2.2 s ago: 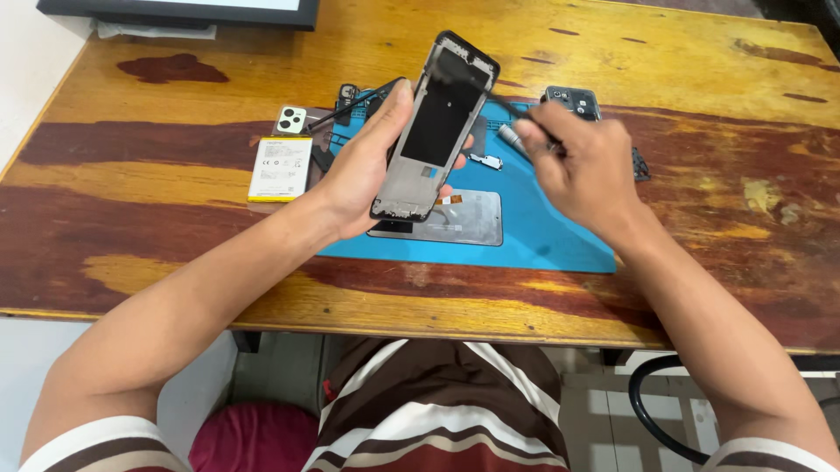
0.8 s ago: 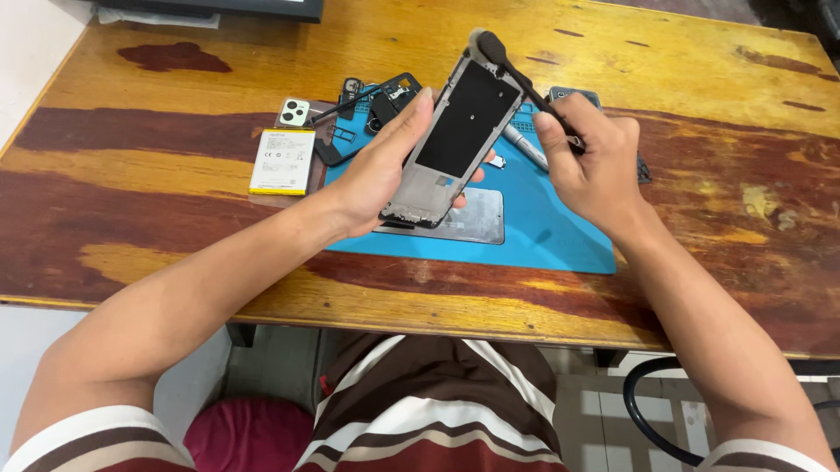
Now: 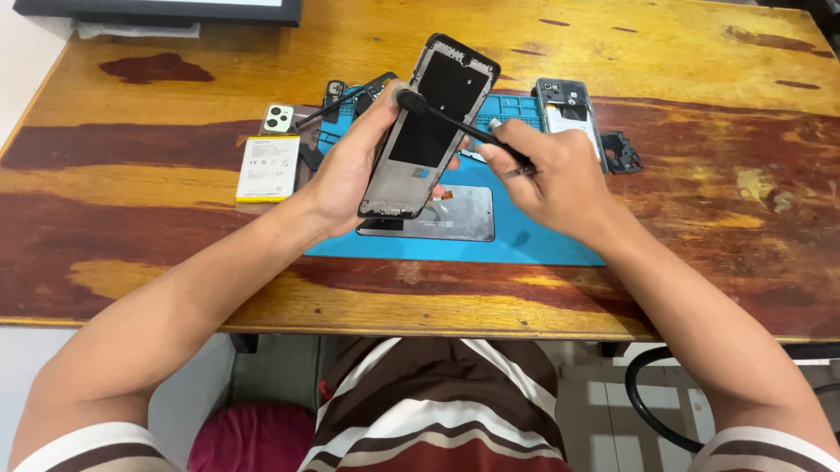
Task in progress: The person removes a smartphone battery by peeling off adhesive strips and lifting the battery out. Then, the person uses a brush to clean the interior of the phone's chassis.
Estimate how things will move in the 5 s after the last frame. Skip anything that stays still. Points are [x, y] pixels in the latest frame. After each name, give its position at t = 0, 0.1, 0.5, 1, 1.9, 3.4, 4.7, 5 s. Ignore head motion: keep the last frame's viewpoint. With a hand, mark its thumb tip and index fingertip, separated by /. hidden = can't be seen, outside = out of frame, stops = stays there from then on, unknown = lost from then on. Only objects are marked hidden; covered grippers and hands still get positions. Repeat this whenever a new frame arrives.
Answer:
phone chassis frame: [429, 127] [428, 127] [425, 120] [420, 115] [368, 78] [408, 93] [386, 80] [379, 74]
black cleaning brush: [465, 128] [473, 118] [448, 155] [434, 174] [452, 179] [505, 114] [456, 150] [467, 140]
metal craft knife: [520, 170] [528, 161] [499, 189] [492, 199] [504, 196] [558, 129] [506, 180] [518, 170]
left hand: [393, 89]/[443, 102] [385, 83]/[444, 101] [352, 64]/[440, 85] [379, 76]/[446, 92] [301, 21]/[397, 42] [348, 55]/[431, 69] [325, 36]/[422, 52] [315, 30]/[413, 43]
right hand: [485, 149]/[495, 149] [492, 137]/[509, 145] [467, 174]/[486, 171] [456, 194]/[473, 184] [470, 192]/[485, 183] [525, 125]/[534, 110] [473, 166]/[487, 152] [481, 158]/[495, 135]

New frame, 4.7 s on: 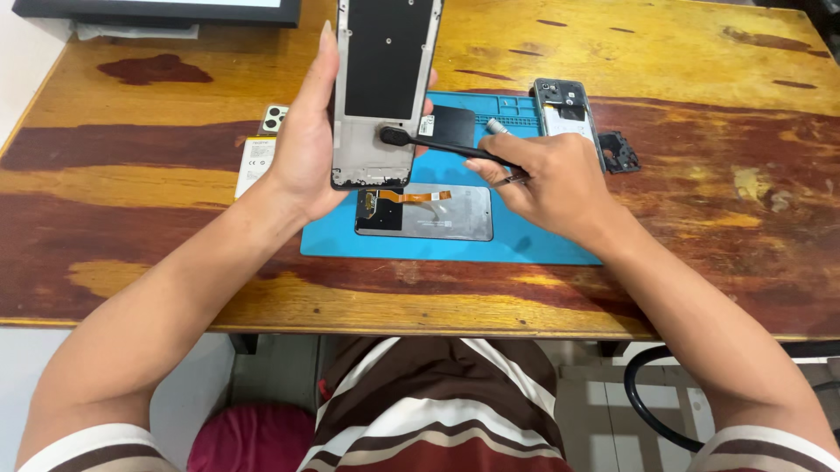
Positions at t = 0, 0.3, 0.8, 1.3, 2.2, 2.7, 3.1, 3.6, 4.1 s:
phone chassis frame: [385, 79] [377, 73] [393, 79] [393, 85] [393, 91] [424, 119] [427, 128] [429, 131] [426, 123]
metal craft knife: [505, 180] [517, 170] [519, 171] [505, 183] [482, 171] [468, 164] [462, 168] stops
left hand: [323, 35]/[421, 51] [313, 29]/[411, 42] [327, 40]/[423, 50] [327, 40]/[423, 55] [329, 43]/[425, 62] [373, 82]/[449, 97] [381, 90]/[447, 102] [386, 92]/[448, 106] [377, 86]/[446, 98]
right hand: [472, 166]/[486, 151] [480, 157]/[495, 135] [477, 158]/[490, 144] [475, 170]/[490, 157] [493, 160]/[516, 132] [465, 172]/[465, 156] [466, 176]/[464, 163] [457, 182]/[464, 180] [460, 180]/[477, 179]

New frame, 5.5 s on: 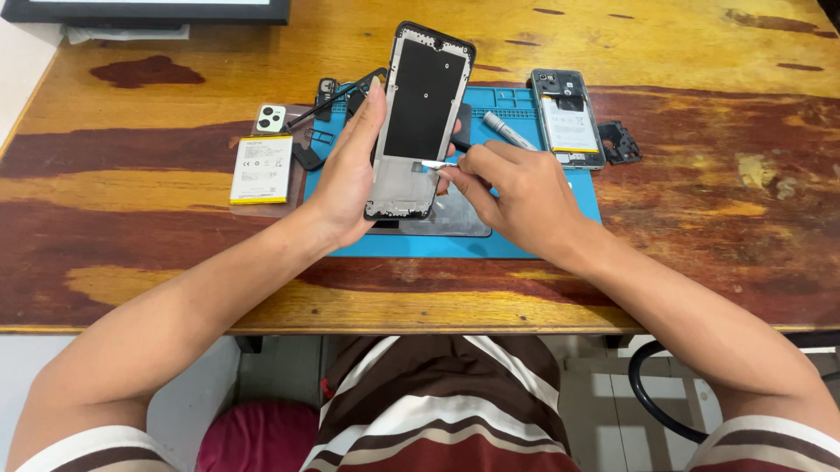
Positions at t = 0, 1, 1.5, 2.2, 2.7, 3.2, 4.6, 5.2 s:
phone chassis frame: [420, 122] [423, 121] [424, 124] [419, 116] [419, 117] [422, 121] [383, 183] [385, 184]
metal craft knife: [449, 164] [452, 165] [448, 167] [482, 144] [491, 108] [491, 109] [469, 184] [480, 184]
left hand: [369, 82]/[439, 94] [372, 83]/[441, 96] [374, 84]/[442, 99] [367, 76]/[441, 90] [366, 74]/[449, 90] [377, 81]/[443, 92] [398, 130]/[412, 169] [404, 136]/[419, 166]
right hand: [449, 175]/[459, 179] [449, 177]/[470, 177] [448, 179]/[471, 180] [468, 149]/[489, 146] [497, 117]/[501, 106] [500, 117]/[500, 103] [473, 192]/[481, 183] [459, 200]/[484, 193]

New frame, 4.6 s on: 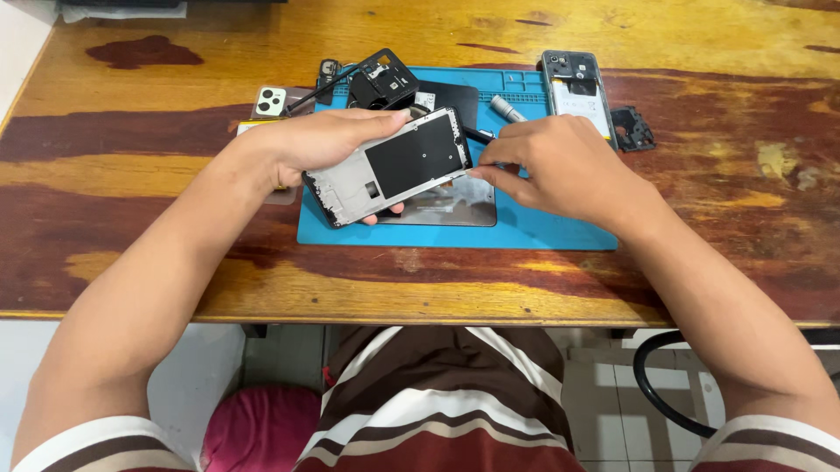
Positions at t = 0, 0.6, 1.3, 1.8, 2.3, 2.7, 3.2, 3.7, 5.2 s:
metal craft knife: [478, 169] [488, 170] [487, 171] [477, 175] [476, 178] [479, 176] [476, 179] [493, 171] [498, 138]
left hand: [404, 112]/[418, 153] [411, 119]/[426, 150] [415, 122]/[428, 145] [415, 123]/[431, 137] [415, 123]/[430, 139] [414, 123]/[431, 143] [415, 123]/[432, 148] stops
right hand: [481, 178]/[490, 169] [467, 186]/[492, 179] [463, 187]/[492, 181] [454, 189]/[486, 179] [455, 190]/[481, 180] [453, 188]/[484, 182] [455, 192]/[484, 182] [467, 187]/[503, 183] [479, 146]/[492, 139]

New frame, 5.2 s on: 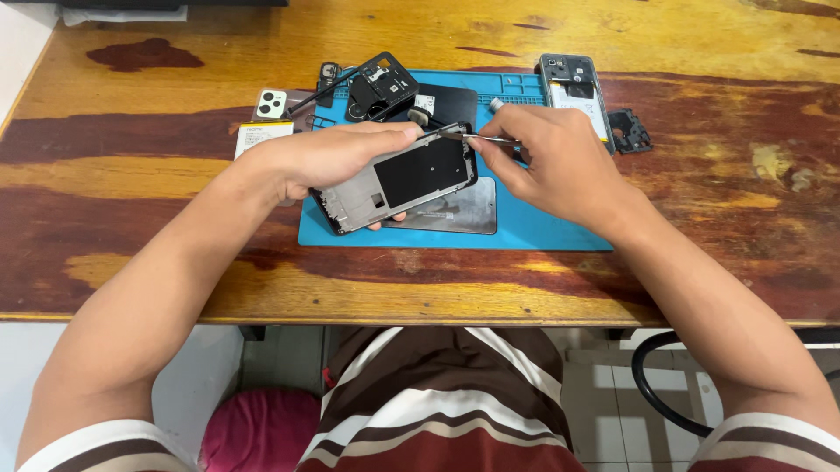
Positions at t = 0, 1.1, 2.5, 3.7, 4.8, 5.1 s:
phone chassis frame: [396, 180] [413, 156] [414, 152] [438, 139] stops
metal craft knife: [496, 139] [428, 192] [428, 192] [416, 166] [410, 185] [411, 187]
left hand: [415, 128]/[436, 150] [414, 106]/[436, 120] [410, 105]/[432, 115] [401, 103]/[445, 107] [393, 102]/[436, 100] [394, 108]/[437, 104]
right hand: [478, 147]/[491, 140] [441, 193]/[448, 188] [440, 196]/[446, 188] [461, 189]/[419, 160] [453, 206]/[418, 179] [450, 207]/[418, 179]

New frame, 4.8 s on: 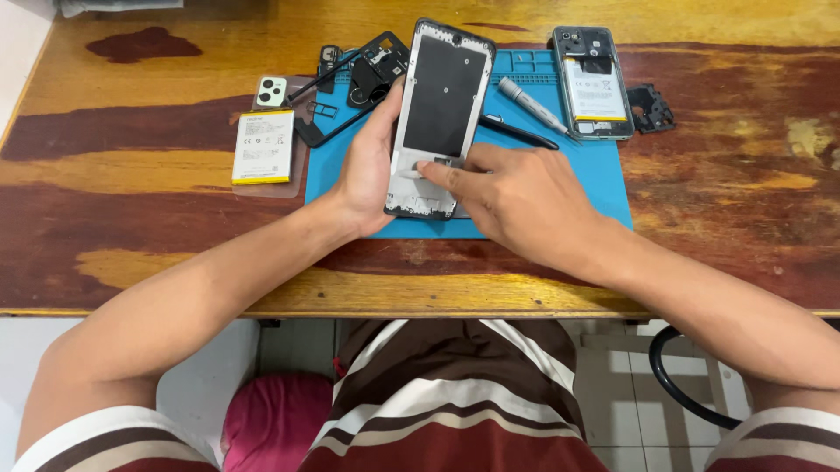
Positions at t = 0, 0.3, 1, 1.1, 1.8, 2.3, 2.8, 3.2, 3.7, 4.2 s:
phone chassis frame: [440, 121] [442, 124] [445, 127] [446, 126] [450, 126] [443, 119] [403, 73] [397, 70] [415, 82] [423, 99]
black cleaning brush: [496, 125] [496, 125] [496, 125] [496, 125] [496, 125] [496, 125] [481, 116] [504, 57] [459, 116] [447, 149]
metal craft knife: [415, 174] [416, 176] [458, 187] [459, 187] [415, 181] [454, 172] [534, 110] [538, 84] [495, 139] [479, 168]
left hand: [395, 87]/[440, 83] [397, 93]/[442, 87] [402, 92]/[453, 95] [404, 92]/[456, 96] [402, 94]/[447, 86] [396, 85]/[448, 86] [351, 34]/[428, 54] [343, 28]/[422, 47] [370, 41]/[436, 56] [392, 51]/[450, 82]
right hand: [460, 194]/[423, 168] [456, 195]/[423, 167] [469, 206]/[416, 182] [469, 208]/[414, 182] [473, 210]/[419, 181] [464, 187]/[433, 160] [518, 139]/[527, 110] [530, 97]/[543, 68] [496, 151]/[462, 119] [492, 175]/[447, 142]

